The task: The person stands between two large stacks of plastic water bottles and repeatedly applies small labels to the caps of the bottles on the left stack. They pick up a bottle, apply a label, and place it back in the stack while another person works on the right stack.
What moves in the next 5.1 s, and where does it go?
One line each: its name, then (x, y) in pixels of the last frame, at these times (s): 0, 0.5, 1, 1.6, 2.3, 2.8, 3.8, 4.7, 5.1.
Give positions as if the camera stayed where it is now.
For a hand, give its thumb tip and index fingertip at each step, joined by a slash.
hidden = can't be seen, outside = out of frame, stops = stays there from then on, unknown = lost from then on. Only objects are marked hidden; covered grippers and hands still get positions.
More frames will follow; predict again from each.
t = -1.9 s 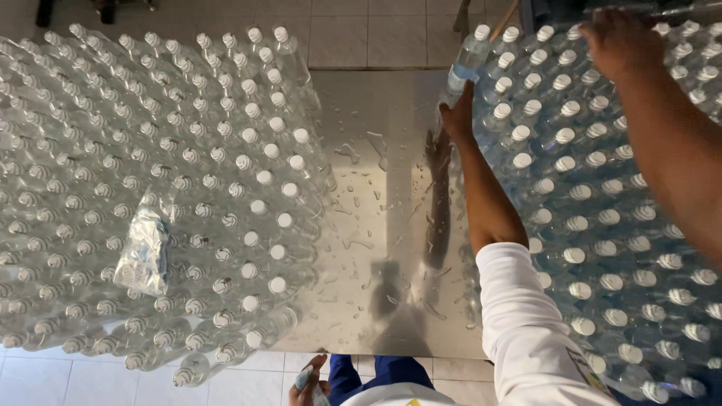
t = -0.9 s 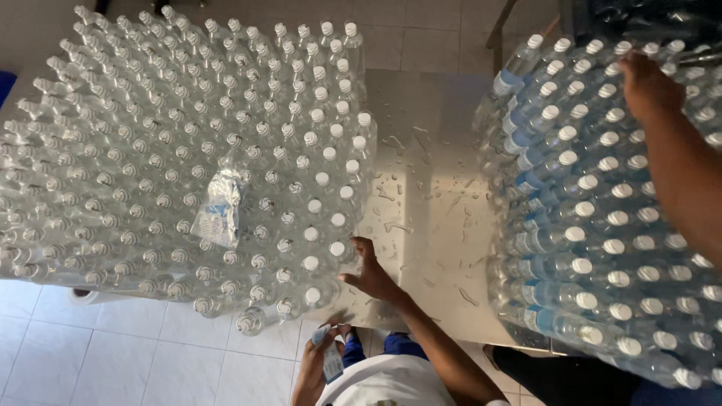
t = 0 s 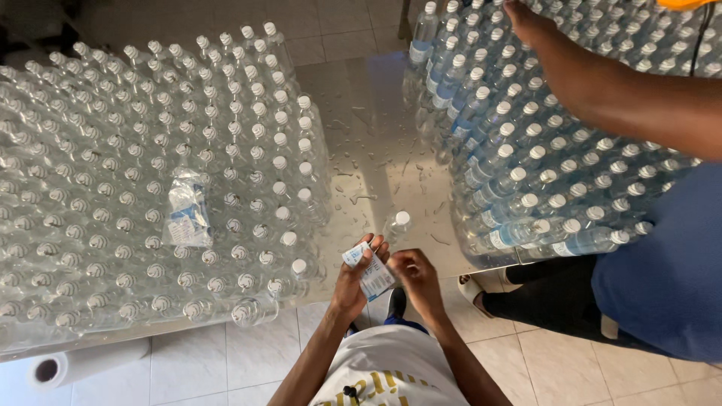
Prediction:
clear water bottle with white cap: (395, 231) (395, 231) (395, 231) (395, 231) (401, 223) (399, 222) (396, 229) (412, 174) (423, 102)
stack of blue and white labels: (369, 270) (366, 267) (374, 263) (363, 197) (372, 208) (363, 214) (353, 255) (354, 267) (342, 287)
blue and white label sleeve: hidden (381, 267) (398, 262) (406, 194) (407, 213) (401, 221) (394, 230) (413, 173) (423, 104)
left hand: (368, 252)/(371, 237) (359, 245)/(370, 234) (394, 256)/(392, 243) (385, 192)/(379, 185) (391, 209)/(388, 201) (379, 214)/(377, 208) (364, 252)/(366, 248) (366, 261)/(368, 256) (356, 277)/(356, 270)
right hand: (389, 262)/(393, 255) (384, 267)/(387, 252) (403, 255)/(401, 251) (417, 192)/(417, 197) (410, 227)/(399, 205) (399, 240)/(397, 195) (390, 244)/(394, 214) (398, 186)/(418, 163) (410, 110)/(437, 93)

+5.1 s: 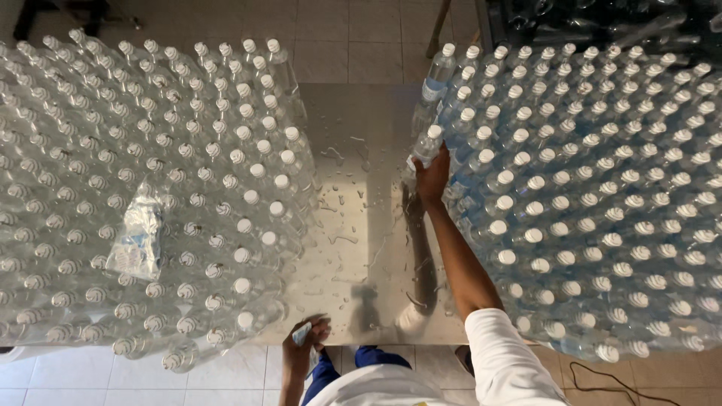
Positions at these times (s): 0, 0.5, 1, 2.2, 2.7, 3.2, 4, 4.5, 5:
clear water bottle with white cap: (425, 150) (428, 102) (433, 98) stops
clear water bottle with white cap: (282, 242) (282, 242) (282, 242) (317, 283) (324, 307) stops
stack of blue and white labels: (301, 334) (293, 373) (285, 388) (288, 357) (307, 339) (310, 334) (301, 315) (306, 262) (313, 277)
blue and white label sleeve: (423, 155) (425, 103) (429, 103) (424, 107) stops
blue and white label sleeve: hidden hidden hidden hidden hidden (301, 345) (309, 346) (320, 289) (321, 297)
left hand: (317, 325)/(321, 316) (311, 356)/(305, 351) (296, 364)/(303, 358) (289, 337)/(307, 321) (315, 320)/(328, 303) (292, 303)/(324, 292) (325, 310)/(323, 300) (326, 259)/(326, 254) (329, 276)/(333, 269)
right hand: (412, 154)/(444, 140) (413, 112)/(444, 101) (403, 124)/(406, 113) (311, 290)/(331, 262) (321, 341)/(335, 327) (323, 330)/(329, 322) (334, 336)/(333, 333) (341, 278)/(346, 276) (344, 302)/(342, 295)

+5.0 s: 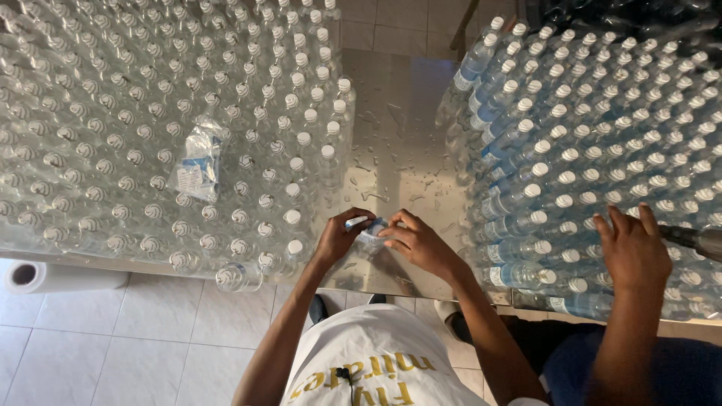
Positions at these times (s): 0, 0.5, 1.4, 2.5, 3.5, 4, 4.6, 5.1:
clear water bottle with white cap: (372, 238) (377, 235) (371, 241) (429, 151) (468, 92) stops
clear water bottle with white cap: (329, 173) (329, 173) (329, 173) (329, 173) (333, 171) (356, 213) (371, 241) (371, 241)
stack of blue and white labels: (355, 222) (345, 222) (335, 277) (342, 282) (344, 274) (332, 293) (343, 280) (349, 273)
blue and white label sleeve: (375, 229) (376, 236) (367, 243) (426, 155) (464, 97) stops
left hand: (371, 222)/(375, 216) (357, 217)/(360, 214) (346, 277)/(349, 274) (352, 280)/(358, 280) (350, 274)/(359, 265) (339, 279)/(353, 268) (351, 268)/(360, 255) (334, 244)/(358, 238)
right hand: (387, 244)/(384, 238) (372, 256)/(378, 207) (360, 254)/(373, 224) (416, 161)/(443, 150) (328, 188)/(342, 166) (344, 219)/(363, 202) (353, 280)/(362, 278) (360, 268)/(361, 265)

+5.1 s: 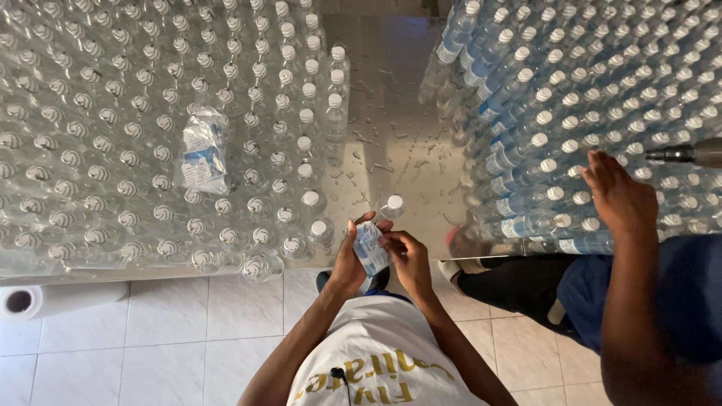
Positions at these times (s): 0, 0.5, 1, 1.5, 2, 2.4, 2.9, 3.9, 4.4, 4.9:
clear water bottle with white cap: (389, 214) (389, 214) (389, 214) (389, 214) (391, 208) (385, 210) (384, 214) (382, 215) (383, 211) (446, 96)
stack of blue and white labels: (370, 248) (370, 248) (364, 197) (362, 188) (364, 201) (350, 228) (344, 253) (345, 257) (349, 254) (344, 271)
blue and white label sleeve: hidden (390, 241) (393, 210) (389, 196) (388, 207) (381, 211) (379, 216) (378, 217) (380, 214) (442, 101)
left hand: (351, 222)/(373, 212) (384, 235)/(388, 229) (396, 194)/(393, 191) (380, 186)/(381, 186) (379, 195)/(381, 192) (361, 216)/(362, 214) (355, 246)/(356, 243) (357, 250)/(359, 248) (361, 245)/(363, 244) (355, 264)/(358, 254)
right hand: (380, 241)/(380, 238) (408, 236)/(403, 232) (412, 215)/(414, 216) (404, 198)/(407, 197) (396, 222)/(394, 182) (382, 228)/(390, 177) (374, 226)/(383, 196) (370, 226)/(375, 198) (370, 224)/(389, 195) (434, 98)/(461, 89)

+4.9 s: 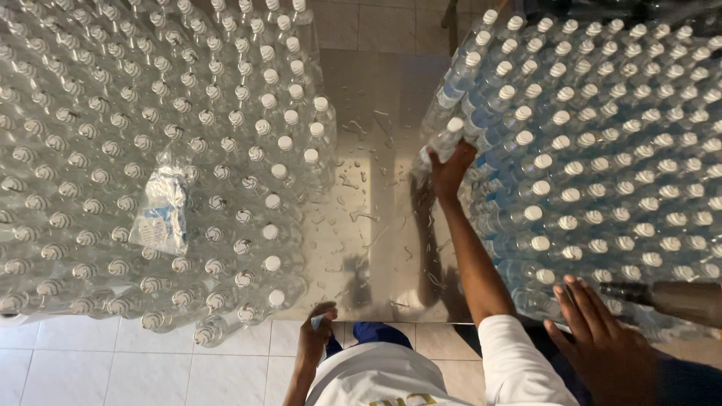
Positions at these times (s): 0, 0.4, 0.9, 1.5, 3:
clear water bottle with white cap: (442, 144) (455, 109) stops
clear water bottle with white cap: (318, 174) (318, 174) (328, 190) (373, 282) (373, 282)
stack of blue and white labels: (318, 323) (310, 330) (319, 333) (334, 318) (336, 265)
blue and white label sleeve: (438, 150) (451, 115) stops
left hand: (330, 316)/(336, 305) (322, 319)/(327, 317) (324, 312)/(335, 300) (342, 297)/(349, 285) (366, 266)/(360, 258)
right hand: (429, 146)/(460, 138) (420, 122)/(461, 116) (317, 198)/(340, 175) (371, 300)/(399, 276) (394, 290)/(393, 285)

